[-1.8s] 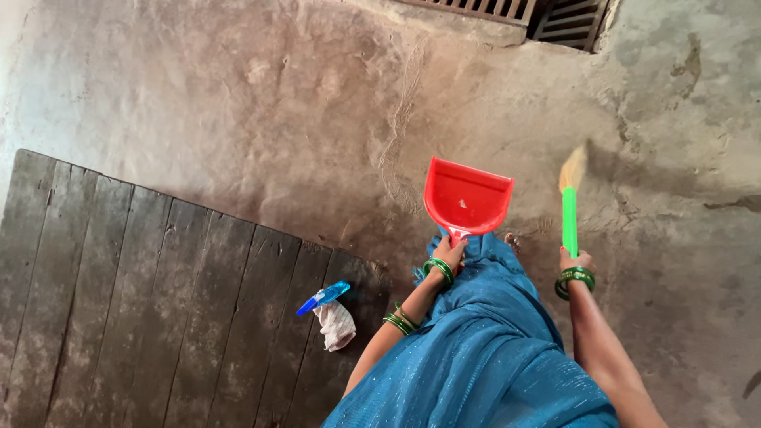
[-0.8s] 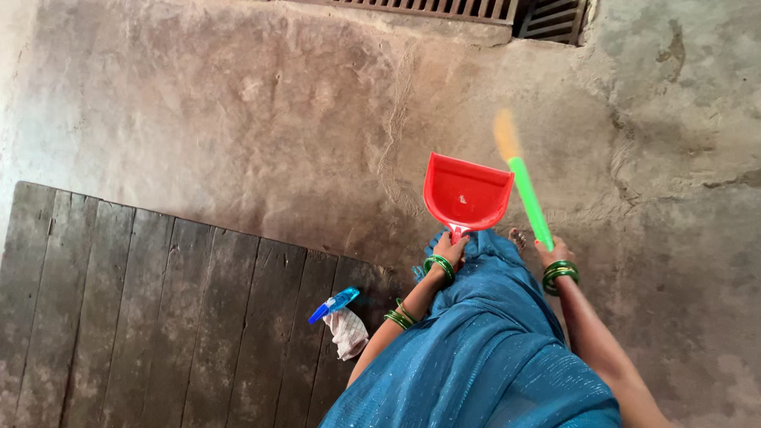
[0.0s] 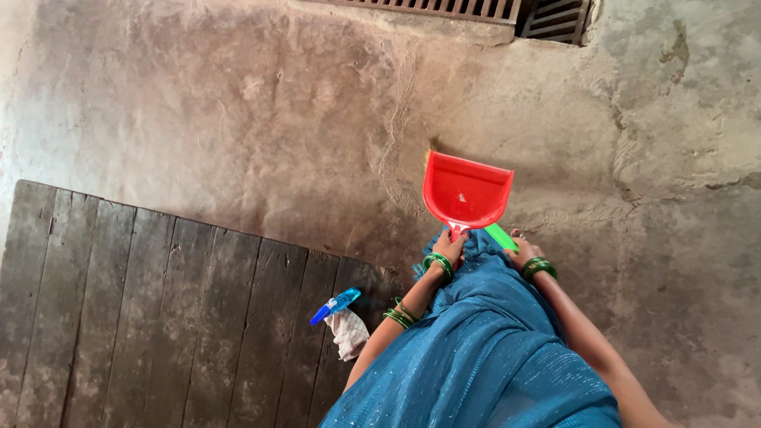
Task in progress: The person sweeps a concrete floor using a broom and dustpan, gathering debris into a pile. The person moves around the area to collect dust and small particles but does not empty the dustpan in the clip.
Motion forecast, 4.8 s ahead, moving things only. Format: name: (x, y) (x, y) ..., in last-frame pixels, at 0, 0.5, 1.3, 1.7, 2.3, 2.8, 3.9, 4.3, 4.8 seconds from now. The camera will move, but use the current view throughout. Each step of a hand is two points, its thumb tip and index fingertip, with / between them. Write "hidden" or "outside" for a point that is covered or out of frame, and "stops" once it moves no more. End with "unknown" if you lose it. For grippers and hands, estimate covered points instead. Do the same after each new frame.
red plastic dustpan: (467, 193) (480, 192) (514, 144) (516, 143) (501, 142) (493, 166) (506, 224) (502, 249) (523, 263)
green-handled grass broom: (497, 234) (564, 176) (555, 175) (608, 116) (537, 177) (541, 147) (555, 246) (607, 277) (539, 309)
left hand: (468, 234)/(460, 235) (480, 232)/(472, 234) (519, 186)/(507, 190) (521, 184)/(509, 189) (515, 183)/(504, 190) (502, 208)/(491, 213) (504, 274)/(490, 268) (499, 296)/(488, 290) (521, 316)/(509, 309)
right hand: (499, 246)/(506, 235) (560, 222)/(572, 220) (569, 191)/(574, 173) (603, 157)/(614, 158) (536, 182)/(536, 173) (565, 201)/(575, 191) (568, 292)/(581, 279) (589, 308)/(588, 316) (547, 333)/(551, 322)

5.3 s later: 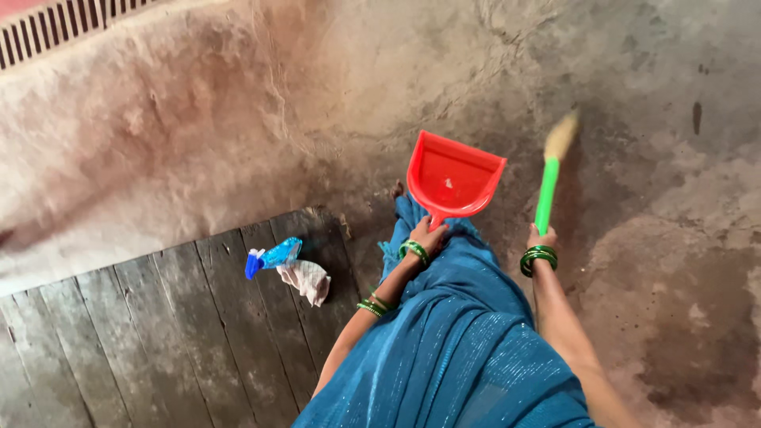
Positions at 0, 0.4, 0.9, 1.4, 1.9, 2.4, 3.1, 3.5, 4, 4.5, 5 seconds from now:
red plastic dustpan: (453, 177) (435, 188) (441, 233) (458, 283) (481, 301) (507, 347) (499, 380) (497, 385) (484, 368) (478, 356) (488, 365)
green-handled grass broom: (551, 174) (494, 201) (461, 276) (527, 376) (476, 346) (548, 418) (458, 393) outside outside (466, 383) (548, 420)
left hand: (446, 226)/(438, 221) (431, 233)/(422, 231) (421, 273)/(416, 267) (423, 314)/(418, 301) (447, 334)/(442, 322) (469, 382)/(464, 364) (458, 413)/(451, 391) (454, 412)/(451, 392) (448, 401)/(442, 380) stops
right hand: (530, 217)/(540, 219) (487, 253)/(496, 247) (457, 296)/(473, 283) (488, 380)/(489, 391) (460, 370)/(472, 366) outside (450, 414)/(464, 404) outside outside (458, 401)/(462, 394) outside

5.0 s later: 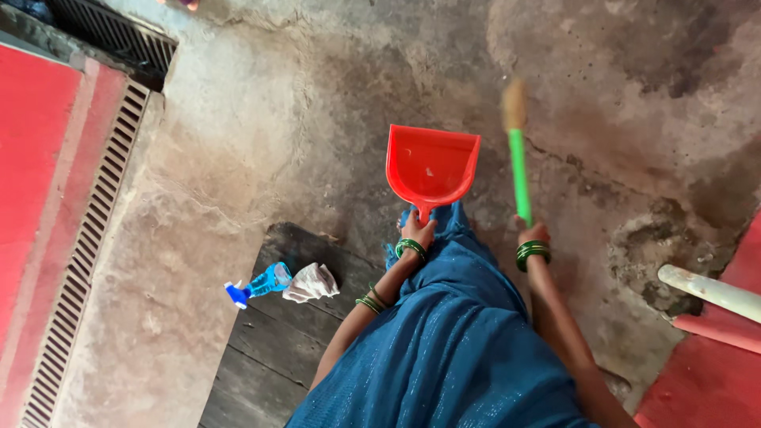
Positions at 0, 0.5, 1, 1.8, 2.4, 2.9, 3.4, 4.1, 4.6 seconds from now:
red plastic dustpan: (432, 168) (403, 179) (441, 163) (501, 138) (631, 122) (634, 102) (685, 76) outside outside
green-handled grass broom: (517, 152) (458, 183) (476, 207) (593, 160) (615, 177) outside (698, 131) outside outside
left hand: (434, 221)/(421, 214) (418, 226)/(406, 221) (446, 216)/(436, 210) (490, 182)/(482, 173) (584, 160)/(580, 149) (606, 146)/(595, 137) (664, 135)/(646, 128) (743, 98)/(719, 93) outside/(742, 32)
right hand: (512, 211)/(528, 217) (467, 237)/(471, 228) (487, 234)/(498, 215) (561, 210)/(573, 215) (607, 206)/(630, 198) (744, 187)/(748, 198) (694, 137)/(704, 124) outside outside

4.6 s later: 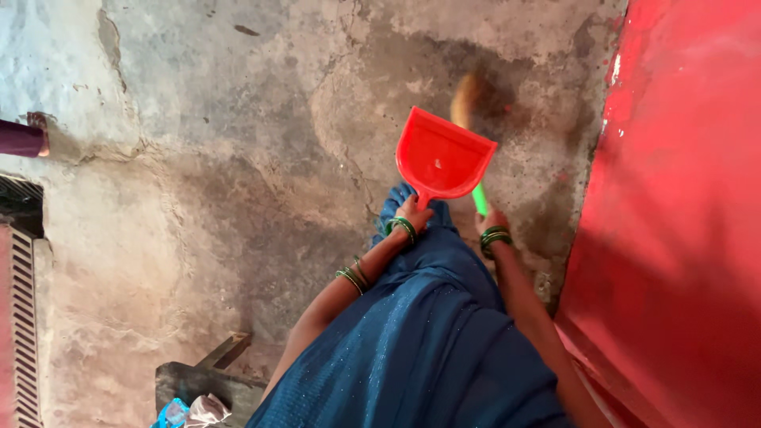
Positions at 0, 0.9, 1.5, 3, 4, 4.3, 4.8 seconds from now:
red plastic dustpan: (444, 156) (456, 76) (426, 110) (407, 241) (404, 269) (397, 274) (373, 267)
green-handled grass broom: (478, 193) (566, 3) (397, 79) (449, 219) (370, 244) (438, 251) (397, 210)
left hand: (430, 211)/(421, 199) (472, 132)/(456, 130) (466, 151)/(451, 155) (459, 264)/(446, 264) (459, 285)/(447, 286) (448, 283)/(441, 285) (423, 271)/(419, 274)
right hand: (474, 210)/(484, 203) (576, 57)/(587, 55) (484, 112)/(473, 94) (451, 225)/(441, 212) (443, 246)/(440, 229) (456, 245)/(440, 234) (416, 185)/(407, 189)

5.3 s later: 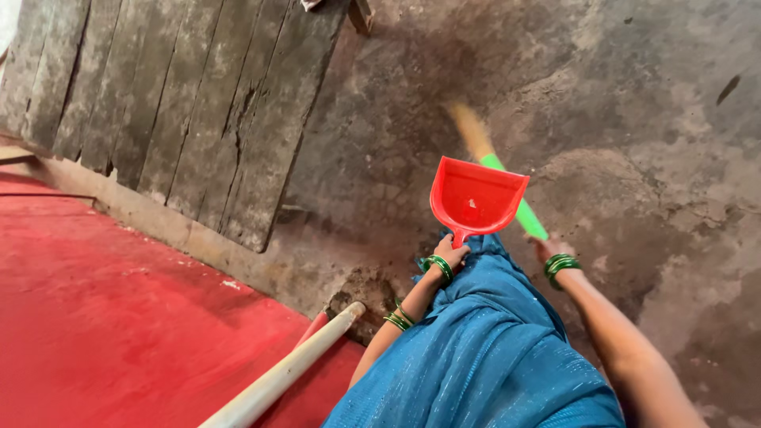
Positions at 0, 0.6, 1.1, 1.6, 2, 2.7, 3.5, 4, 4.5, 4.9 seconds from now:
red plastic dustpan: (477, 199) (463, 203) (427, 204) (373, 197) (350, 196) (351, 140) (335, 116) (311, 90) (356, 121) (362, 118)
green-handled grass broom: (493, 164) (490, 174) (415, 170) (422, 207) (383, 150) (387, 171) (367, 155) (347, 129) (343, 161) (366, 164)
left hand: (470, 248)/(463, 242) (460, 252)/(452, 245) (430, 253)/(422, 249) (376, 243)/(371, 239) (358, 238)/(355, 232) (351, 186)/(349, 183) (333, 162)/(331, 159) (299, 135)/(298, 133) (320, 151)/(326, 146) (323, 146)/(330, 141)
right hand: (532, 240)/(524, 232) (530, 222)/(529, 221) (471, 230)/(465, 228) (435, 225)/(435, 223) (405, 201)/(405, 205) (399, 184)/(392, 185) (366, 166)/(373, 161) (350, 153)/(351, 152) (336, 178)/(340, 178) (355, 170)/(359, 165)

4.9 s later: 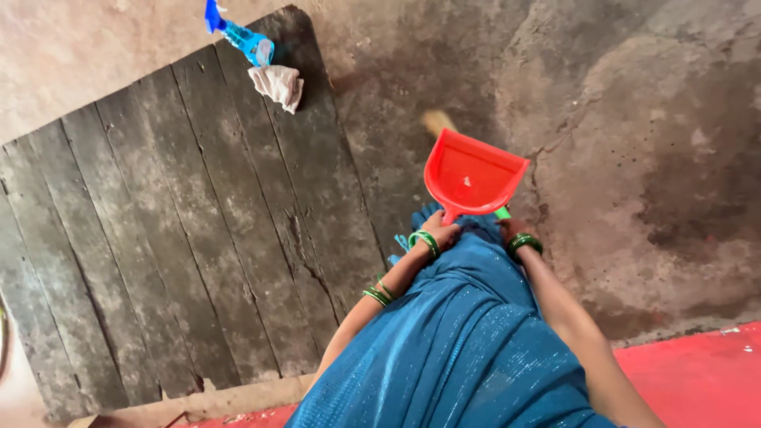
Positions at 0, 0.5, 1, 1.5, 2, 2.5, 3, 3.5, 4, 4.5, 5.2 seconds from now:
red plastic dustpan: (473, 175) (504, 159) (503, 151) (527, 146) (519, 152) (511, 157) (471, 179) (455, 174) (488, 186) (546, 163) (593, 156)
green-handled grass broom: (501, 213) (601, 143) (575, 140) (567, 102) (586, 151) (537, 197) (543, 210) (473, 215) (557, 192) (552, 210) (709, 194)
left hand: (457, 227)/(451, 217) (480, 211)/(470, 198) (489, 204)/(475, 191) (507, 198)/(493, 184) (505, 202)/(492, 190) (489, 208)/(482, 198) (447, 220)/(445, 212) (433, 218)/(432, 208) (459, 225)/(457, 215) (513, 207)/(507, 198) (555, 201)/(545, 186)
right hand: (496, 226)/(491, 219) (569, 212)/(588, 207) (552, 195)/(566, 189) (569, 171)/(572, 183) (567, 200)/(576, 198) (526, 193)/(538, 195) (510, 246)/(521, 254) (461, 233)/(470, 226) (521, 247)/(533, 250) (544, 221)/(549, 224) (660, 226)/(667, 232)

